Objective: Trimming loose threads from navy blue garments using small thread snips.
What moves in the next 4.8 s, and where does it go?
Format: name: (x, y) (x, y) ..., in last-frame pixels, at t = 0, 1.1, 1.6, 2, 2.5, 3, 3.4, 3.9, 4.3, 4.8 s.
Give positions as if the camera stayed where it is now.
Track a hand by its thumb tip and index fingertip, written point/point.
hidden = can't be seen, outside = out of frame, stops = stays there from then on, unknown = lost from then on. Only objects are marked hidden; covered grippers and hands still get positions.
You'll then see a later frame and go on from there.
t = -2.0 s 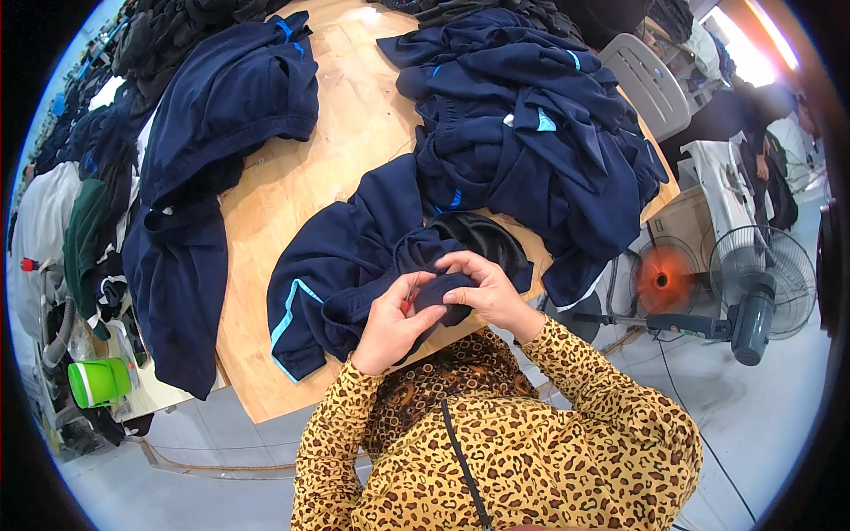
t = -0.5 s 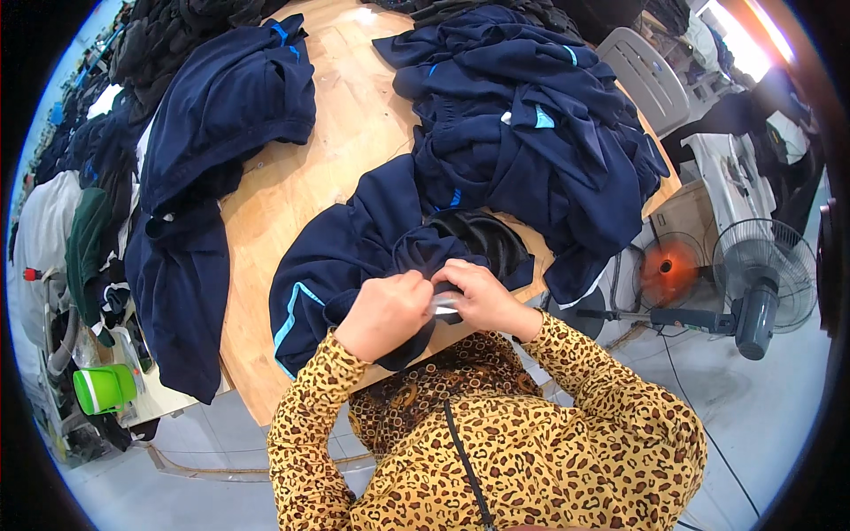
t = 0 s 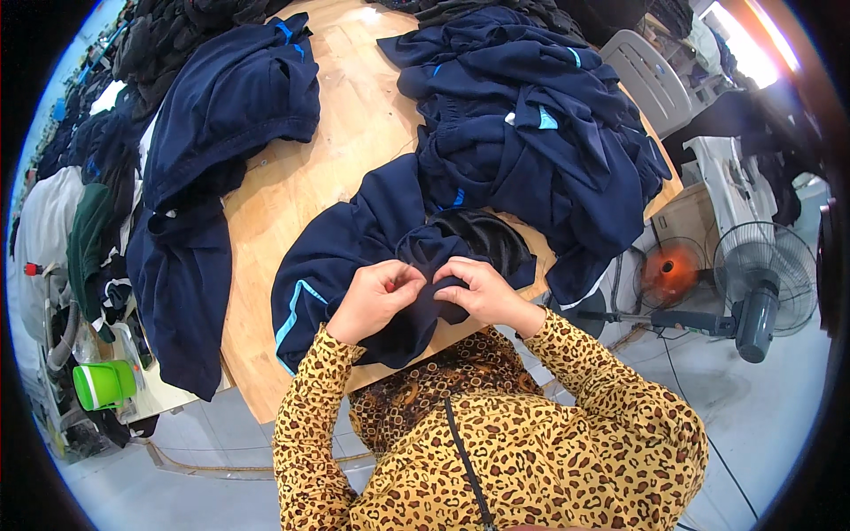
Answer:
small red-handled thread snips: hidden (417, 296) (393, 299) (278, 364) (202, 424) hidden hidden (231, 397) (336, 372) (274, 347)
navy shorts with light blue stripe: (368, 263) (368, 263) (367, 260) (382, 275) (343, 336) (309, 272) (298, 329) (296, 236) (341, 270) (339, 267)
left hand: (421, 285)/(419, 285) (424, 311)/(409, 288) (398, 303)/(399, 279) (322, 360)/(323, 343) (277, 410)/(271, 383) (77, 385)/(88, 373) (72, 353)/(75, 347) (78, 210)/(81, 206) (340, 371)/(333, 356) (292, 336)/(292, 345)
right hand: (436, 296)/(439, 281) (441, 295)/(442, 282) (429, 297)/(425, 272) (475, 284)/(453, 261) (341, 319)/(319, 281) (418, 145)/(419, 118) (549, 359)/(531, 350) (338, 69)/(333, 44) (461, 281)/(460, 259) (454, 254)/(454, 277)

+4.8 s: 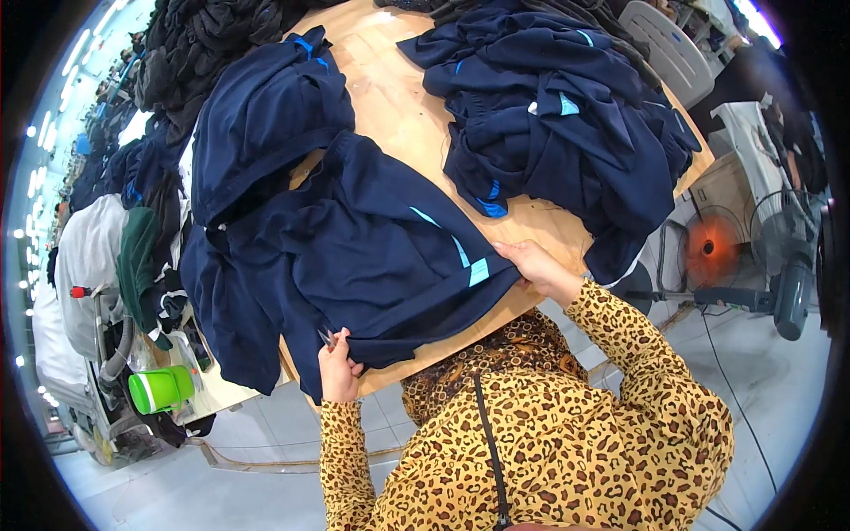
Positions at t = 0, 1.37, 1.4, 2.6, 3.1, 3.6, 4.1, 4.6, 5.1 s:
small red-handled thread snips: (328, 341) hidden hidden (323, 326) (297, 320) (318, 374) (362, 363) (352, 352) (343, 342)
navy shorts with light blue stripe: (385, 263) (384, 335) (384, 328) (262, 115) stops
navy shorts with white stripe: hidden hidden hidden (527, 99) outside (462, 143) (388, 252) (396, 248) (404, 249)
left hand: (344, 330)/(345, 338) (341, 347)/(338, 294) (313, 317)/(306, 277) (339, 306)/(339, 303) (316, 302)/(317, 297) (373, 349)/(285, 300) (377, 354)/(360, 341) (372, 352)/(369, 349) (364, 333)/(363, 335)
right hand: (495, 242)/(496, 265) (390, 311)/(376, 312) (391, 292)/(374, 282) (492, 67)/(499, 65) unknown

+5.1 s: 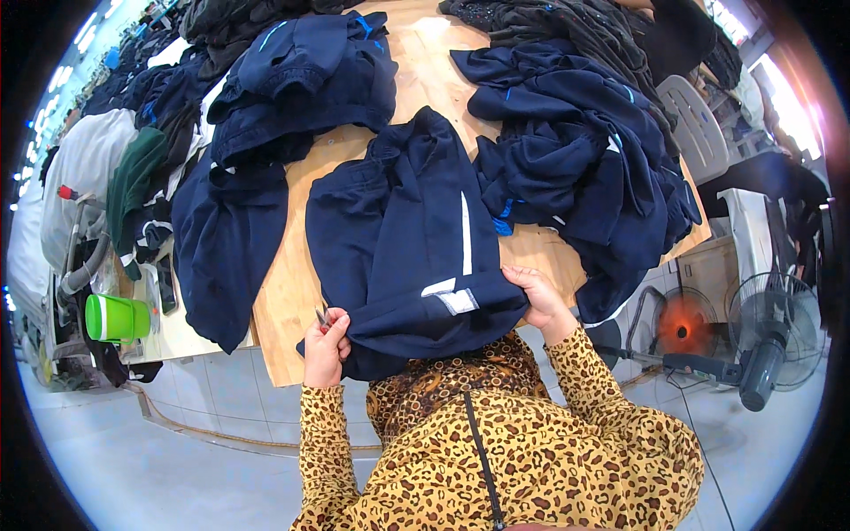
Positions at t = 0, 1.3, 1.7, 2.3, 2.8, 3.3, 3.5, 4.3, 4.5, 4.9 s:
small red-handled thread snips: (323, 319) (414, 302) (449, 293) (444, 291) (424, 273) (417, 265) (423, 261) (433, 284) stops
left hand: (346, 315)/(345, 317) (421, 317)/(407, 289) (447, 308)/(435, 287) (454, 301)/(440, 281) (446, 278)/(448, 283) (440, 268)/(440, 277) (442, 268)/(439, 275) (441, 295)/(425, 279) stops
right hand: (505, 268)/(492, 271) (468, 264)/(466, 270) (466, 264)/(463, 269) (469, 261)/(468, 266) (452, 290)/(447, 262) (455, 291)/(452, 266) (456, 296)/(443, 287) (459, 291)/(444, 265) stops

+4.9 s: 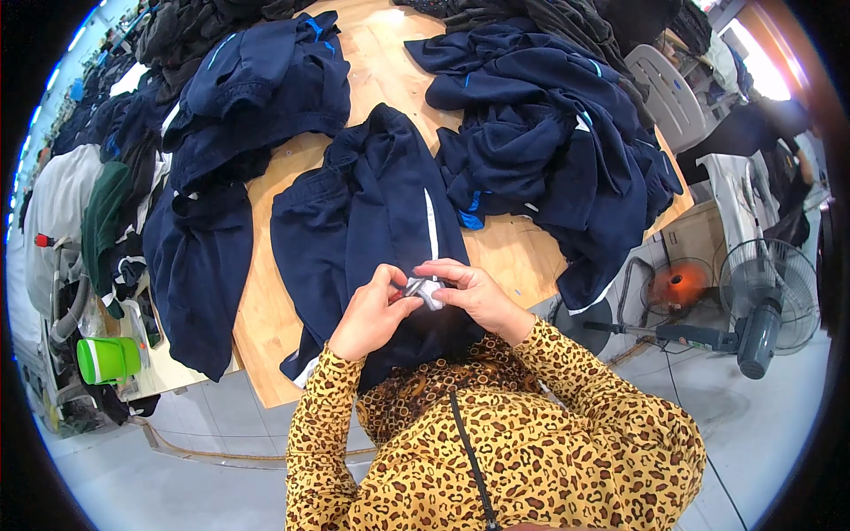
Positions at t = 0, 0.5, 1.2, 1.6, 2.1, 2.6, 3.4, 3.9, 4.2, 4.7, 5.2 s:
small red-handled thread snips: (408, 289) (409, 295) (368, 294) (374, 303) (381, 314) (392, 357) (400, 345) (393, 323) (393, 317) (408, 291) (406, 296)
left hand: (418, 300)/(401, 286) (420, 303)/(402, 287) (395, 297)/(386, 276) (416, 299)/(415, 297) (402, 313)/(398, 309) (391, 324)/(393, 321) (406, 346)/(403, 335) (419, 317)/(417, 315) (418, 311)/(414, 307) (437, 289)/(439, 289) (429, 284)/(428, 287)
right hand: (434, 295)/(417, 272) (434, 301)/(414, 278) (573, 353)/(575, 330) (447, 294)/(441, 281) (465, 297)/(464, 291) (499, 283)/(508, 279) (463, 327)/(448, 333) (454, 292)/(460, 271) (460, 289)/(453, 264) (460, 296)/(455, 268) (456, 300)/(452, 271)

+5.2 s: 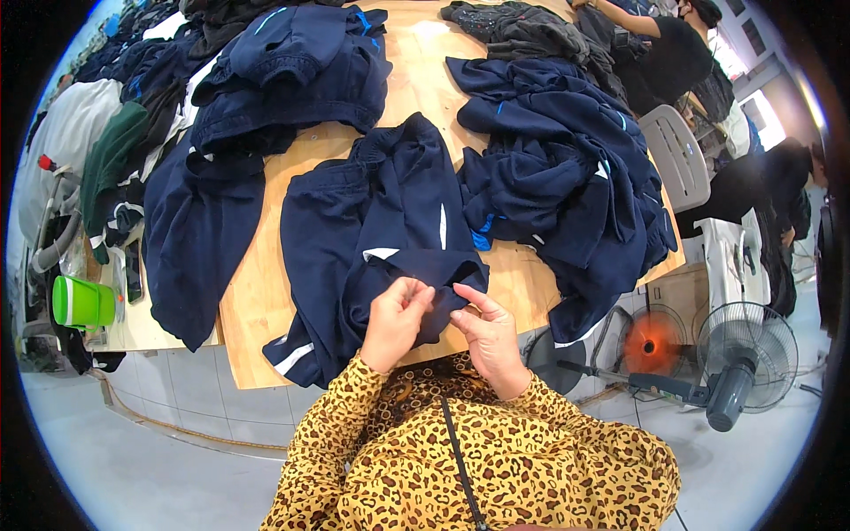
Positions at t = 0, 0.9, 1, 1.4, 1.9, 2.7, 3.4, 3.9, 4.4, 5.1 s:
small red-handled thread snips: (406, 301) (405, 323) (401, 321) (402, 320) (405, 327) (416, 316) (416, 318) (384, 283) (403, 294) (418, 314)
left hand: (432, 294)/(430, 296) (429, 317)/(428, 310) (424, 317)/(423, 310) (428, 311)/(425, 303) (432, 322)/(431, 317) (422, 326)/(410, 312) (424, 325)/(410, 304) (413, 288)/(415, 289) (429, 297)/(430, 300) (442, 303)/(438, 300)
right hand: (455, 313)/(455, 285) (458, 301)/(461, 279) (457, 303)/(460, 281) (454, 304)/(458, 277) (453, 301)/(457, 273) (454, 303)/(452, 278) (452, 305)/(450, 280) (454, 306)/(455, 281) (454, 304)/(457, 278) (447, 307)/(444, 297)

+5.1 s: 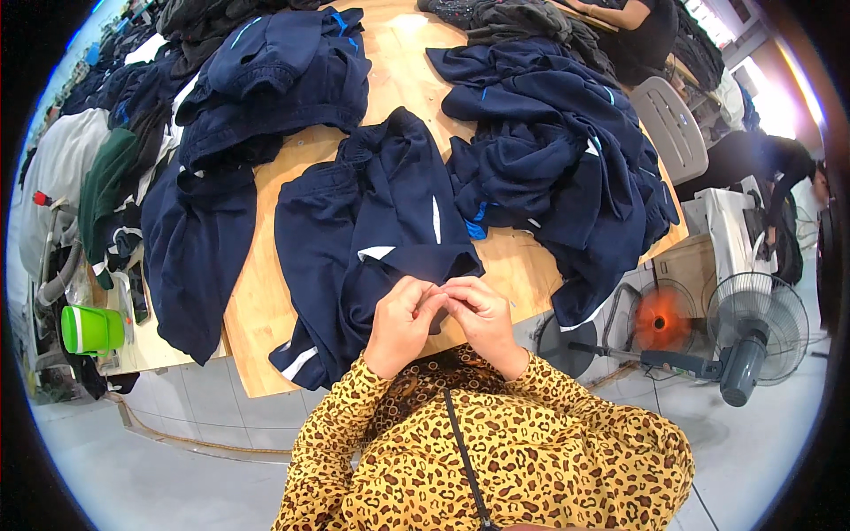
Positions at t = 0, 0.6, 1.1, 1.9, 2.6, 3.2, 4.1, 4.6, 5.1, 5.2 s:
small red-handled thread snips: (417, 308) (424, 307) (423, 313) (415, 300) (405, 305) (443, 301) (406, 290) (397, 305) (393, 300) (391, 301)
left hand: (440, 295)/(436, 293) (430, 323)/(418, 295) (432, 331)/(422, 302) (428, 318)/(422, 286) (429, 321)/(418, 284) (445, 309)/(441, 289) (435, 299)/(434, 285) (424, 297)/(421, 286) (418, 292)/(419, 296) (414, 295)/(416, 298)
right hand: (445, 300)/(442, 290) (454, 290)/(449, 293) (450, 299)/(446, 301) (459, 292)/(453, 290) (478, 267)/(457, 274) (478, 272)/(459, 276) (457, 289)/(457, 270) stops

